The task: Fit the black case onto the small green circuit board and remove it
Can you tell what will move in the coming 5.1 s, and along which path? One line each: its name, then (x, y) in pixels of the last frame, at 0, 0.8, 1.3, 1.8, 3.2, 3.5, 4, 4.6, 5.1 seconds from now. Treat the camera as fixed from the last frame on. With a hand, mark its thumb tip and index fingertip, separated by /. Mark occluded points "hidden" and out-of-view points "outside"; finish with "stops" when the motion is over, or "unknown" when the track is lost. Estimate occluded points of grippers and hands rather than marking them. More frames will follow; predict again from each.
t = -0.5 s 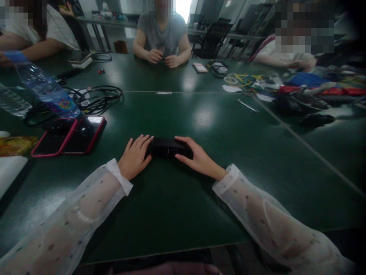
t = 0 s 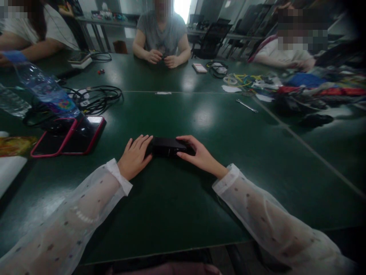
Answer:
black plastic case: (170, 147) (170, 150) (171, 151) (170, 151) (175, 143) (177, 142) (177, 141) (176, 142) (173, 144)
left hand: (152, 153)/(153, 137) (157, 156)/(153, 137) (155, 152)/(153, 138) (155, 150)/(154, 139) (156, 156)/(157, 141) (154, 156)/(157, 143) stops
right hand: (179, 155)/(177, 139) (179, 154)/(176, 140) (180, 153)/(177, 142) (180, 153)/(177, 142) (182, 145)/(183, 139) (183, 144)/(184, 139) (184, 142)/(186, 140) (179, 152)/(178, 134) (178, 155)/(174, 137)

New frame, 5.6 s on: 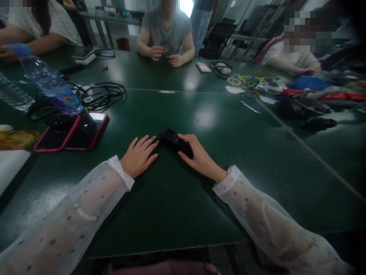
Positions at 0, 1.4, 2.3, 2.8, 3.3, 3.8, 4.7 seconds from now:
black plastic case: (176, 143) (179, 142) (180, 139) (196, 125) (192, 132) (192, 131) (178, 136)
right hand: (181, 154)/(178, 136) (182, 153)/(179, 134) (183, 151)/(183, 132) (196, 139)/(204, 121) (194, 141)/(196, 125) (194, 141)/(197, 125) (185, 148)/(187, 130)

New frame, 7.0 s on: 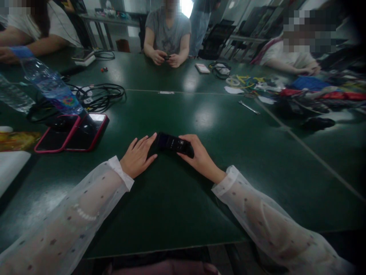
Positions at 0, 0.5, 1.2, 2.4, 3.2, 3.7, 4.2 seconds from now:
black plastic case: (174, 145) (173, 147) (172, 149) (183, 137) (185, 136) (177, 141) (177, 141)
left hand: (156, 155)/(156, 134) (156, 154)/(154, 132) (157, 151)/(154, 134) (159, 157)/(161, 144) stops
right hand: (180, 154)/(180, 139) (178, 159)/(177, 142) (181, 154)/(179, 141) (183, 147)/(189, 134) (185, 145)/(191, 132) (181, 151)/(182, 133) (180, 151)/(181, 133)

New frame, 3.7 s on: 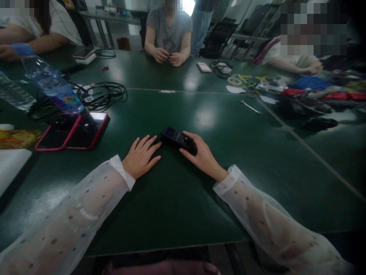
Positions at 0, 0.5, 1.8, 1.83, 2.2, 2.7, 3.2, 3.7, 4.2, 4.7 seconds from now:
black plastic case: (178, 141) (179, 141) (200, 126) (199, 126) (198, 129) (197, 129) (196, 127) (181, 137) (179, 141) (178, 143)
right hand: (183, 150)/(184, 132) (182, 151)/(182, 132) (202, 134)/(207, 122) (201, 134)/(207, 122) (199, 136)/(203, 124) (198, 137)/(203, 124) (199, 135)/(205, 123) (186, 147)/(189, 130) (183, 151)/(184, 134) (183, 153)/(184, 137)

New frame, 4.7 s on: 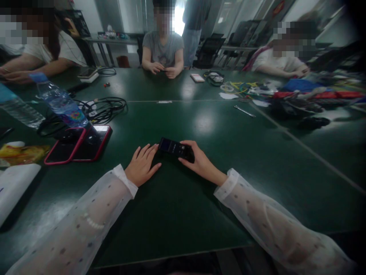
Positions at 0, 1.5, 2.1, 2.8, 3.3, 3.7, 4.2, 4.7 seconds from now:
black plastic case: (176, 150) (178, 146) (176, 146) (200, 128) (190, 134) (177, 143) (174, 149) (169, 155)
left hand: (161, 163)/(158, 146) (160, 163)/(160, 150) (161, 163)/(160, 150) (161, 163)/(160, 150) (161, 164)/(160, 150) (161, 163)/(160, 149) (160, 163)/(157, 142) (160, 161)/(151, 138)
right hand: (182, 160)/(181, 144) (180, 155)/(183, 140) (179, 155)/(181, 140) (200, 138)/(210, 125) (191, 143)/(199, 128) (180, 152)/(183, 137) (177, 157)/(177, 141) (177, 162)/(172, 149)

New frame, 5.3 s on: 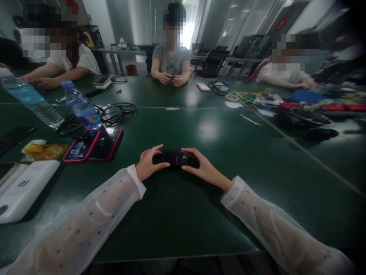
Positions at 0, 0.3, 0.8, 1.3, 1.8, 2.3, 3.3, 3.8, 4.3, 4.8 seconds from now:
black plastic case: (178, 159) (178, 160) (178, 157) (185, 151) (186, 150) (185, 152) (210, 135) (204, 141) (204, 142) (205, 137)
left hand: (167, 163)/(163, 145) (168, 164)/(164, 147) (168, 160)/(164, 145) (168, 165)/(167, 151) stops
right hand: (184, 168)/(182, 151) (184, 169)/(183, 153) (184, 166)/(185, 152) (187, 158)/(191, 148) (187, 157)/(190, 145) (187, 160)/(187, 145) (210, 143)/(218, 131) (205, 146)/(211, 137) (204, 148)/(210, 137) (206, 146)/(213, 134)

